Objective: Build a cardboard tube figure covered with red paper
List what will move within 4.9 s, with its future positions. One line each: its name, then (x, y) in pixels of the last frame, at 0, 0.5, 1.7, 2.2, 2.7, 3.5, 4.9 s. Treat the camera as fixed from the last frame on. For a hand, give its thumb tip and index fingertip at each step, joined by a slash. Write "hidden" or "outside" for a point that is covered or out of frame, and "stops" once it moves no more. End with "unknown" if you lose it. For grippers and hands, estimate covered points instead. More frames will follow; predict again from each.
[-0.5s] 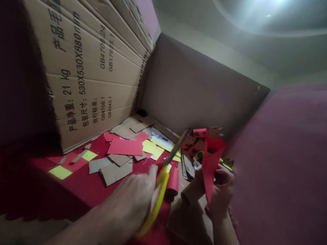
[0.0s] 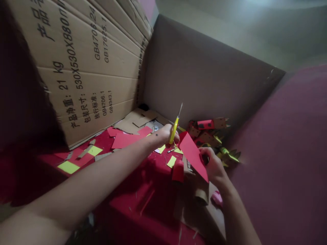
scissors with yellow and red handles: (176, 126) hidden (175, 136) (179, 149) stops
red paper sheet: hidden hidden (221, 138) (223, 146) (218, 146) (217, 146) (215, 146)
brown cardboard tube figure: (198, 169) (196, 160) (201, 157) stops

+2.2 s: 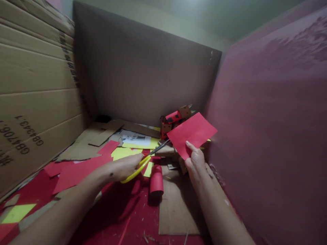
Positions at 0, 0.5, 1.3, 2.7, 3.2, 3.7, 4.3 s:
red paper sheet: (192, 135) (187, 137) (186, 137) (184, 138) stops
left hand: (147, 176)/(146, 169) (150, 174)/(146, 168) (149, 172)/(143, 167) (146, 172)/(143, 168) (145, 168)/(142, 168) (149, 170)/(144, 170) (148, 170)/(145, 168)
right hand: (185, 141)/(190, 138) (180, 144)/(185, 140) (177, 145)/(182, 141) (175, 147)/(180, 142) stops

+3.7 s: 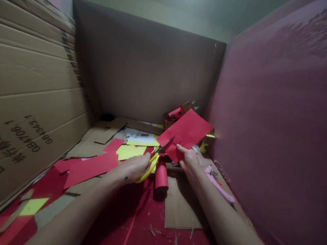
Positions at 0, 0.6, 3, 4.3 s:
red paper sheet: (185, 135) (185, 134) (177, 134) (178, 139)
right hand: (177, 144)/(181, 138) (177, 144)/(181, 139) (186, 138)/(191, 138) (185, 138)/(186, 137)

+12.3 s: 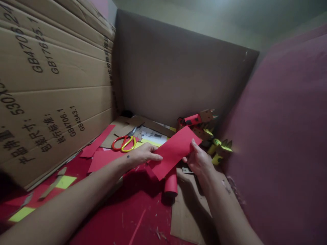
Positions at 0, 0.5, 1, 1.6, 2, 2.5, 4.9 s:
red paper sheet: (174, 151) (162, 145) (160, 146) (156, 147) (155, 147) (153, 149) (154, 153)
brown cardboard tube figure: hidden (193, 161) (192, 159) (192, 157) (194, 157) (200, 170) (187, 157)
pink hot glue gun: hidden (219, 199) (219, 199) (219, 199) (219, 199) (219, 199) (225, 195)
left hand: (166, 161)/(164, 161) (153, 151)/(153, 149) unknown
right hand: (189, 139)/(185, 141) (191, 148)/(191, 143) (188, 160)/(183, 150) (190, 158)/(185, 150) (189, 154)/(184, 145) (193, 159)/(184, 152) (212, 213)/(210, 193)

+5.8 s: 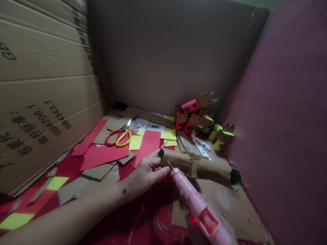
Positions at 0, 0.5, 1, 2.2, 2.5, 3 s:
pink hot glue gun: (199, 208) (197, 205) (198, 201) (203, 197) (204, 199) (207, 200)
right hand: (186, 216)/(185, 188) (184, 215)/(184, 189) (185, 210)/(184, 185) (195, 203)/(187, 179) (193, 208)/(194, 191) (198, 207)/(198, 192)

